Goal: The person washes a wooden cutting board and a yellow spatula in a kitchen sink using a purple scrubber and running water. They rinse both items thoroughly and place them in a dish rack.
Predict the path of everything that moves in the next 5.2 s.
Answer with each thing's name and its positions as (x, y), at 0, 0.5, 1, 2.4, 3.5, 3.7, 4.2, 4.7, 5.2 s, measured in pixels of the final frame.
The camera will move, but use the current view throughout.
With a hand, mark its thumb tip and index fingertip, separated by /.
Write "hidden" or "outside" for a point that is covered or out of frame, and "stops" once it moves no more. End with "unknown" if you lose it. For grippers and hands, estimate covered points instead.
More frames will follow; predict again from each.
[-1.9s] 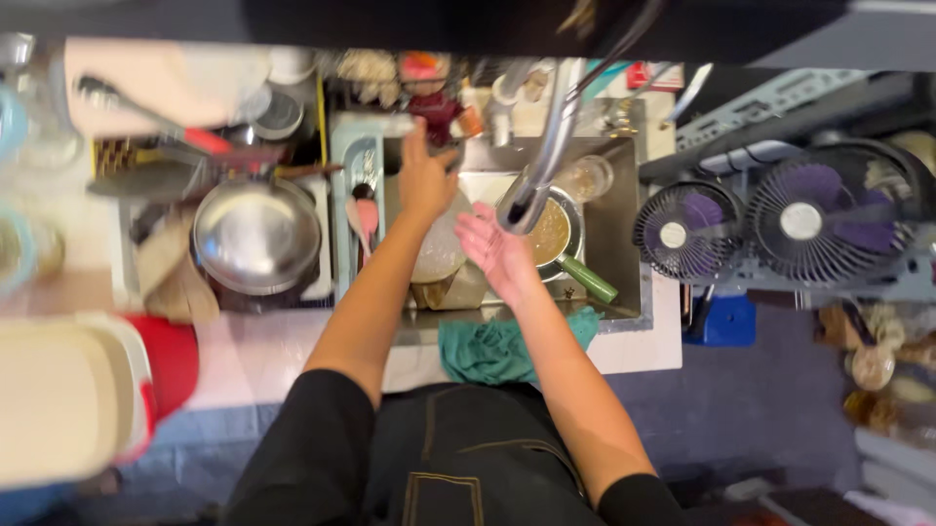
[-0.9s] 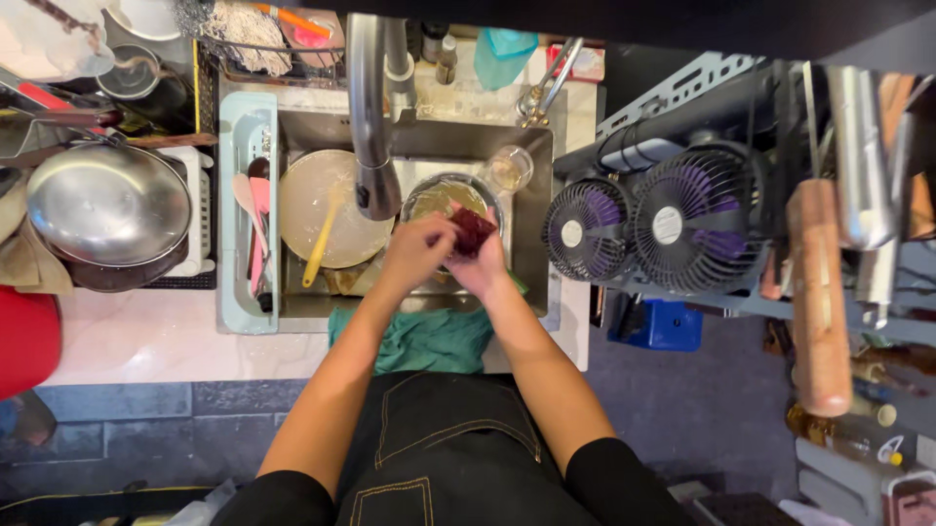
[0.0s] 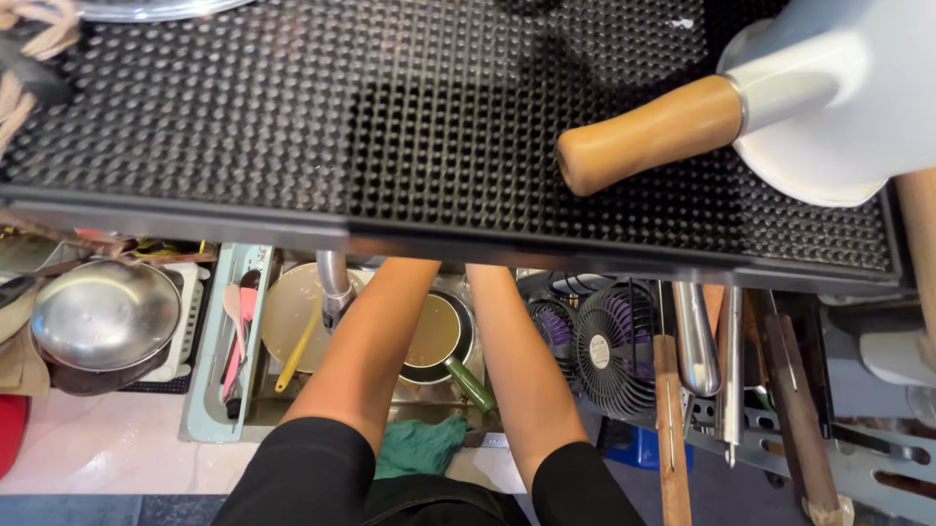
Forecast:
purple mesh scrubber: (449, 249) (472, 219) (320, 324) hidden hidden hidden hidden hidden hidden
left hand: (453, 203)/(456, 186) (432, 241)/(435, 219) (365, 237)/(365, 234) (359, 342)/(383, 329) (380, 333)/(394, 322) (373, 341)/(392, 323) (391, 340)/(398, 327) (385, 338)/(392, 322) (362, 331)/(358, 317)
right hand: (485, 183)/(478, 177) (492, 217)/(491, 204) (359, 324)/(349, 304) (375, 345)/(375, 328) (361, 365)/(349, 347) (378, 353)/(365, 347) (350, 350)/(340, 332) (378, 348)/(370, 333) (355, 345)/(346, 338)

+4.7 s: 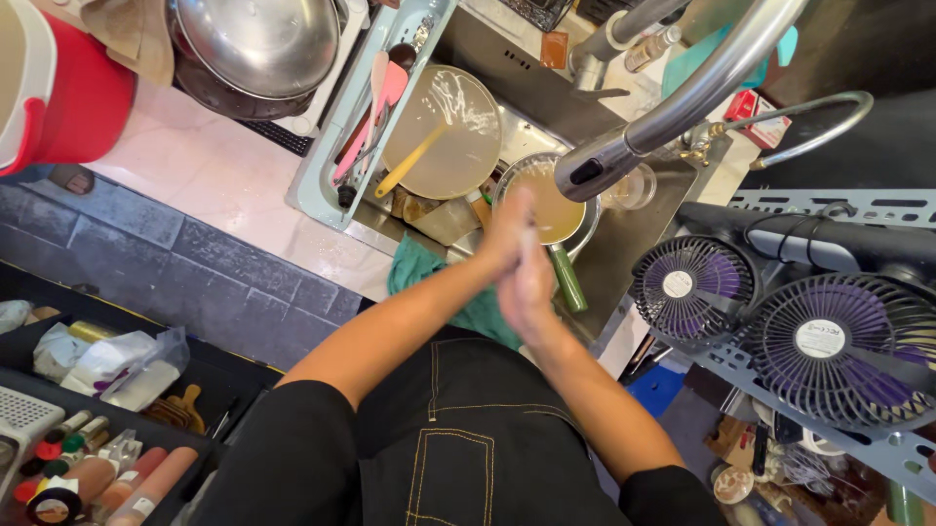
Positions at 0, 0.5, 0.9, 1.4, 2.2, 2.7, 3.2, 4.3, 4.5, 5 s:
purple mesh scrubber: hidden hidden (540, 228) (544, 262) (477, 229) (424, 210) (455, 207) (397, 202) (387, 201) (427, 215)
beige flexible liner sheet: (446, 222) (446, 222) (446, 222) (460, 237) (458, 192) (385, 191) (369, 214) (390, 232) (388, 219) (392, 211)
left hand: (542, 221)/(548, 207) (534, 203)/(526, 186) (503, 221)/(506, 214) (461, 233)/(449, 222) (441, 177)/(445, 198) (376, 219)/(377, 210) (345, 232)/(347, 232) (367, 241)/(379, 226) (365, 239)/(372, 228) (355, 243)/(374, 224)
right hand: (549, 230)/(537, 209) (526, 215)/(513, 202) (561, 203)/(543, 200) (567, 238)/(546, 235) (495, 195)/(481, 187) (434, 189)/(426, 193) (471, 185)/(461, 182) (376, 196)/(372, 202) (387, 202)/(389, 209) (421, 222)/(418, 220)

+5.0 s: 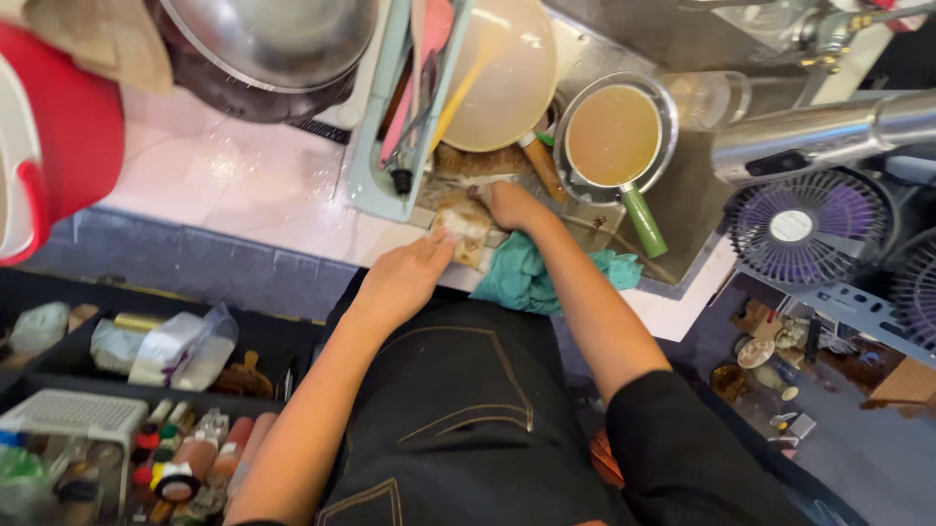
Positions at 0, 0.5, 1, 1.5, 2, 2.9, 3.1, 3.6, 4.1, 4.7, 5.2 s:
purple mesh scrubber: (480, 196) (466, 202) (437, 205) (480, 186) (440, 168) (483, 206) (479, 204) (473, 220) (507, 225) (563, 235) (583, 239)
beige flexible liner sheet: (464, 225) (464, 242) (457, 245) hidden hidden (466, 240) (469, 240) (470, 248) (469, 224) (558, 184) (539, 205)
left hand: (431, 269)/(448, 245) (428, 270)/(449, 247) (441, 255)/(440, 240) (476, 187)/(479, 167) (434, 179)/(462, 174) (448, 250)/(462, 261) (454, 257)/(465, 266) (459, 256)/(468, 272) (460, 221)/(475, 220) (484, 175)/(485, 154) (493, 198)/(505, 190)
right hand: (475, 206)/(469, 202) (467, 204)/(451, 197) (454, 204)/(436, 190) (499, 177)/(484, 164) (454, 191)/(456, 166) (493, 212)/(495, 211) (476, 202)/(474, 202) (463, 210)/(458, 215) (460, 195)/(458, 201) (582, 178)/(585, 164) (624, 187)/(599, 183)

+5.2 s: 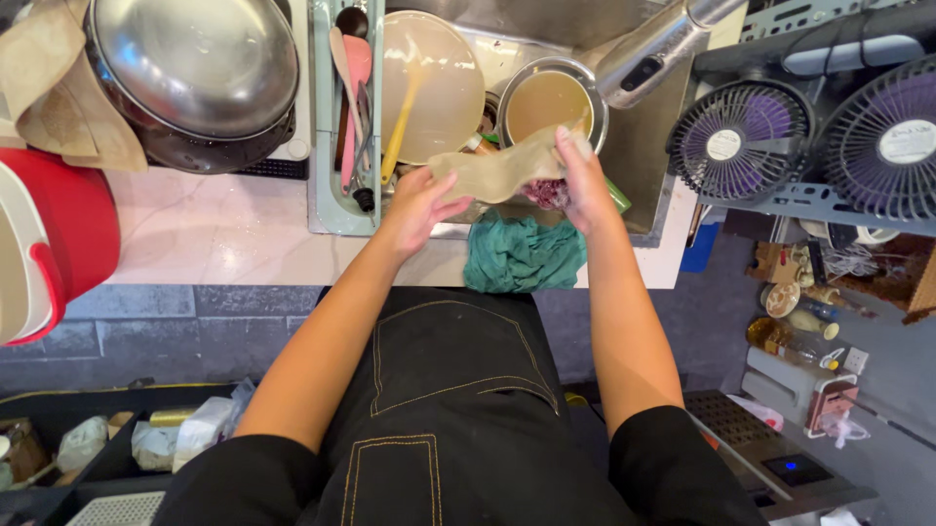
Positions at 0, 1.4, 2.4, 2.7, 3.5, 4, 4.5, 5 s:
purple mesh scrubber: (544, 191) (402, 181) (450, 195) (438, 196) (400, 201) (464, 187) (563, 190) (584, 211)
beige flexible liner sheet: (494, 171) (408, 197) (420, 206) (419, 211) (405, 208) (432, 191) (493, 184) (514, 186)
left hand: (451, 175)/(462, 167) (419, 227)/(429, 243) (431, 235)/(427, 261) (426, 237)/(422, 262) (397, 214)/(416, 211) (428, 202)/(438, 219) (473, 196)/(454, 209) (420, 191)/(399, 169)
right hand: (564, 132)/(544, 137) (393, 185)/(407, 189) (454, 209)/(446, 205) (428, 205)/(421, 206) (409, 209)/(409, 211) (469, 169)/(455, 179) (572, 165)/(554, 166) (592, 190)/(572, 194)

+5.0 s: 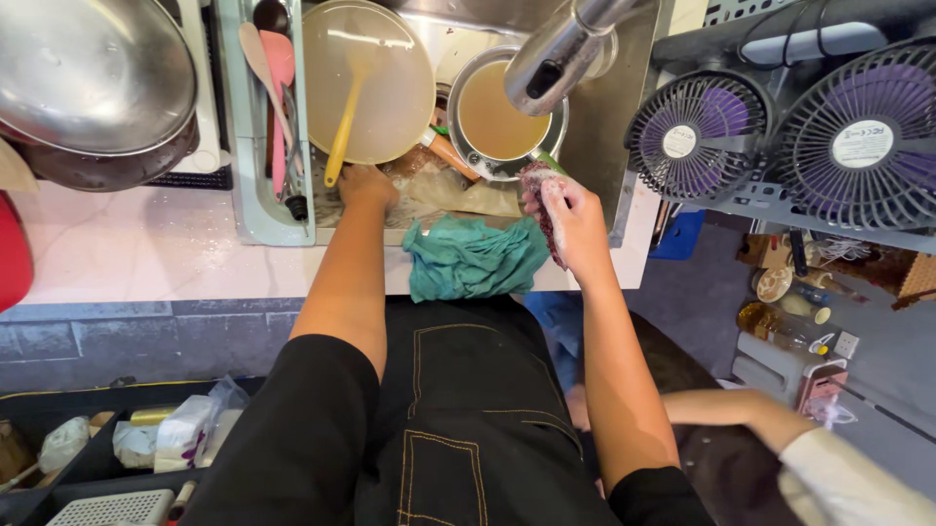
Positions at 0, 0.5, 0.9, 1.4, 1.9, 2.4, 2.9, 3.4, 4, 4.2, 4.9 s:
purple mesh scrubber: (541, 205) (515, 202) (370, 185) (376, 180) (381, 177) (388, 179) (372, 183) (352, 190) (370, 195) (396, 184) (387, 182)
brown-stained translucent liner sheet: (402, 174) (424, 182) (384, 207) (292, 190) (260, 185) (267, 170) (271, 182) (279, 193) (251, 188) (235, 174) (246, 170)
left hand: (386, 187)/(363, 164) (408, 194)/(391, 161) (372, 218)/(365, 215) (357, 236)/(354, 230) (353, 235)/(349, 218) (358, 245)/(355, 236) (365, 243)/(365, 227) (364, 239)/(363, 236) (359, 232)/(357, 229) (353, 231)/(352, 228) (348, 233)/(352, 227)
right hand: (546, 183)/(528, 187) (517, 174)/(503, 168) (365, 169)/(355, 175) (409, 181)/(414, 165) (391, 177)/(383, 170) (394, 184)/(387, 167) (375, 163)/(373, 175) (362, 195)/(361, 179) (380, 208)/(364, 200) (404, 192)/(407, 191) (389, 202)/(376, 194)

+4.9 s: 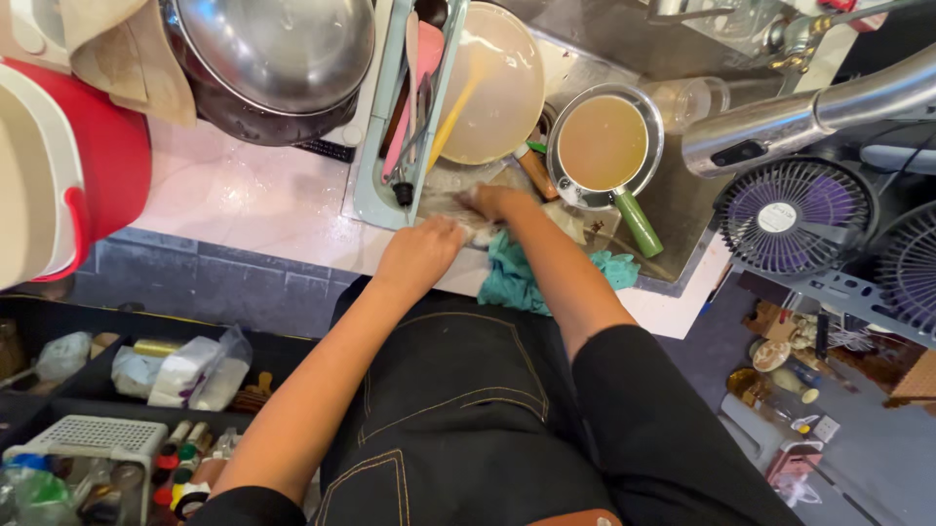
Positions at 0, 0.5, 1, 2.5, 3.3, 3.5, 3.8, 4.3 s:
purple mesh scrubber: (468, 199) (498, 203) (471, 210) (617, 153) (519, 180) (423, 214) (443, 196) (479, 206)
brown-stained translucent liner sheet: (449, 205) (464, 208) (456, 214) (566, 182) (476, 216) (488, 204) (459, 236) (456, 226)
left hand: (444, 249)/(448, 244) (440, 252)/(442, 239) (449, 244)/(450, 244) (479, 154)/(495, 159) (460, 234)/(467, 249) (454, 239)/(459, 256) (452, 245)/(453, 270) (454, 245)/(459, 273)
right hand: (465, 219)/(453, 207) (508, 243)/(483, 212) (472, 208)/(465, 211) (645, 167)/(613, 144) (529, 181)/(510, 181) (433, 219)/(424, 217) (446, 210)/(436, 206) (494, 209)/(492, 195)

